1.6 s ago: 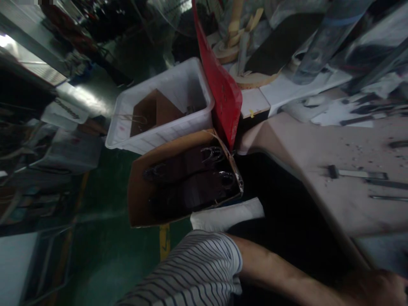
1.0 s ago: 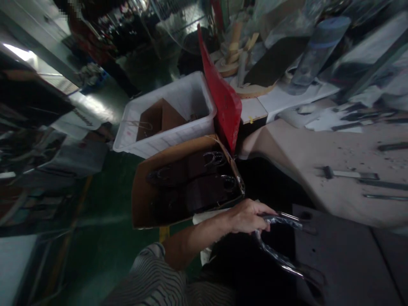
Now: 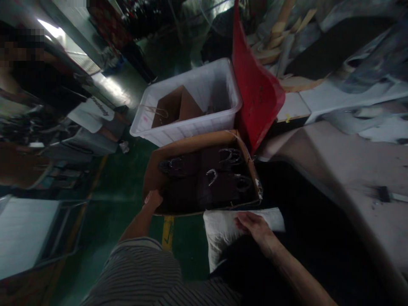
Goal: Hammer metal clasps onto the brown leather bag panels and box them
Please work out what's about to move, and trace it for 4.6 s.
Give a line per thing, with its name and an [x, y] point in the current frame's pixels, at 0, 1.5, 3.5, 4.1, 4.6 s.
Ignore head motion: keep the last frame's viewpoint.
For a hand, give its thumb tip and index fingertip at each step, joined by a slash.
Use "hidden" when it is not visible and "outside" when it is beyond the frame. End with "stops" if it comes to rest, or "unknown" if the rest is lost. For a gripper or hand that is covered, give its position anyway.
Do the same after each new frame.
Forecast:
right hand: [238, 216]/[238, 221] outside outside outside outside

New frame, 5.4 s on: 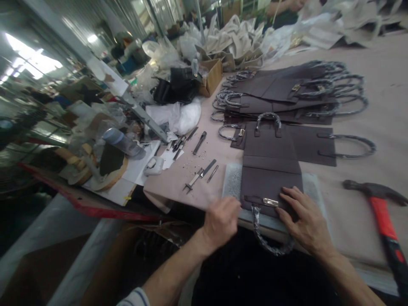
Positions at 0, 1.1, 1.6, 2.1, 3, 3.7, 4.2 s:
two-pronged steel punch: [194, 179] [219, 179] [225, 191] [233, 195] [235, 199] [244, 196] [243, 195]
left hand: [235, 208]/[238, 208] [228, 184]/[223, 178] [235, 196]/[235, 192] [245, 200]/[244, 197] [245, 200]/[247, 200] [252, 200]/[254, 200] [249, 200]/[253, 200]
right hand: [279, 208]/[278, 196] [280, 210]/[280, 198] [279, 210]/[280, 197] [278, 209]/[279, 197] [280, 209]/[279, 197] [281, 209]/[280, 198] [371, 235]/[386, 234]

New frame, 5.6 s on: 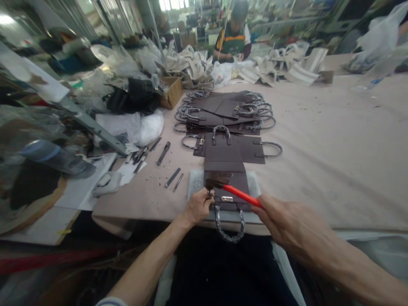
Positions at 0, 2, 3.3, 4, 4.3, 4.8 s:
red and black claw hammer: [245, 197] [284, 207] [284, 207] [284, 207] [284, 207] [283, 203]
two-pronged steel punch: [210, 194] hidden [234, 194] [237, 197] [239, 198] [243, 198]
left hand: [210, 197]/[214, 195] [230, 197]/[230, 190] [239, 199]/[240, 196] [241, 201]/[244, 198] [242, 201]/[244, 199] [243, 201]/[247, 200]
right hand: [259, 206]/[264, 216] [236, 213]/[238, 198] [250, 213]/[242, 207] [251, 214]/[244, 207] [251, 214]/[244, 207] [283, 210]/[281, 202]

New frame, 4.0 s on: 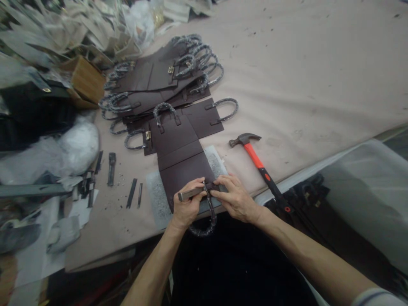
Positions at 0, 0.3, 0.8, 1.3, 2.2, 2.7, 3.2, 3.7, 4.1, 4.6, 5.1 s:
red and black claw hammer: [258, 163] [258, 163] [256, 161] [257, 165] [246, 188] [264, 156] [259, 164] stops
two-pronged steel punch: [191, 193] [196, 193] [200, 191] [199, 196] [188, 208] [191, 204] [191, 206] [119, 203] [123, 213] [114, 221] [114, 221]
left hand: [204, 190]/[205, 186] [204, 189]/[206, 186] [206, 188]/[209, 186] [208, 188]/[210, 185] [207, 188]/[211, 188] [209, 188]/[212, 188] [211, 187]/[212, 185] [141, 196]/[140, 204] [146, 208]/[146, 208] [183, 201]/[187, 200] [173, 212]/[185, 208]
right hand: [220, 197]/[210, 193] [220, 196]/[211, 194] [250, 177]/[246, 168] [251, 173]/[251, 169] [251, 216]/[273, 222] [264, 167]/[275, 180] [216, 191]/[209, 179] [213, 191]/[209, 181] [211, 186]/[209, 187] [211, 188]/[208, 189] [216, 193]/[209, 194]

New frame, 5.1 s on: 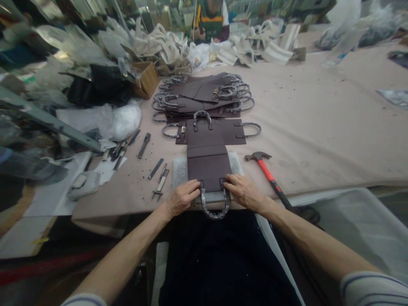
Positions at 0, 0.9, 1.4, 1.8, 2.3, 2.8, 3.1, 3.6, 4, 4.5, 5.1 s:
flat dark steel chisel: [156, 168] [157, 164] [152, 159] [166, 170] [193, 173] [196, 175] [195, 172] [196, 176] [195, 175] [199, 175] [202, 175]
left hand: [193, 192]/[202, 192] [157, 170]/[154, 169] [158, 159]/[157, 165] [171, 173]/[170, 169] [202, 177]/[201, 175] [204, 176]/[202, 176] [202, 173]/[200, 168] [202, 178]/[203, 175] [201, 177]/[200, 172] [204, 177]/[205, 175] [206, 178]/[208, 177]
right hand: [231, 187]/[224, 187] [224, 174]/[225, 179] [224, 173]/[225, 179] [225, 174]/[225, 179] [219, 182]/[220, 174] stops

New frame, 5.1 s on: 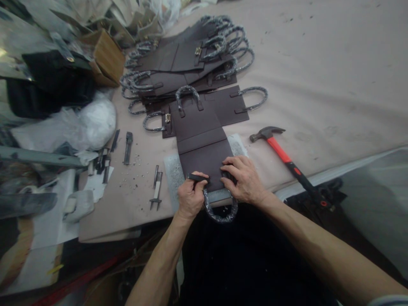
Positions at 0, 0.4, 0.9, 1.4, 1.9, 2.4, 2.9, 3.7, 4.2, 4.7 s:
red and black claw hammer: [286, 159] [286, 159] [286, 159] [286, 159] [282, 159] [250, 172] [261, 162] [283, 160] stops
flat dark steel chisel: [198, 178] [200, 179] [200, 180] [203, 181] [205, 178] [206, 177] [207, 178] [206, 179] [208, 188] [202, 180]
left hand: [204, 179]/[206, 178] [205, 180]/[207, 178] [205, 180]/[207, 179] [208, 181]/[210, 179] [209, 182]/[211, 180] [209, 181]/[211, 178] [209, 181]/[212, 179] [210, 182]/[211, 178] [209, 185]/[212, 182] [206, 180]/[208, 178]
right hand: [222, 178]/[220, 171] [222, 178]/[220, 171] [222, 178]/[221, 171] [222, 178]/[221, 171] [281, 166]/[281, 162] [253, 190]/[265, 196] [254, 189]/[261, 195] [242, 171]/[240, 159] [224, 182]/[219, 172] [224, 182]/[219, 171]

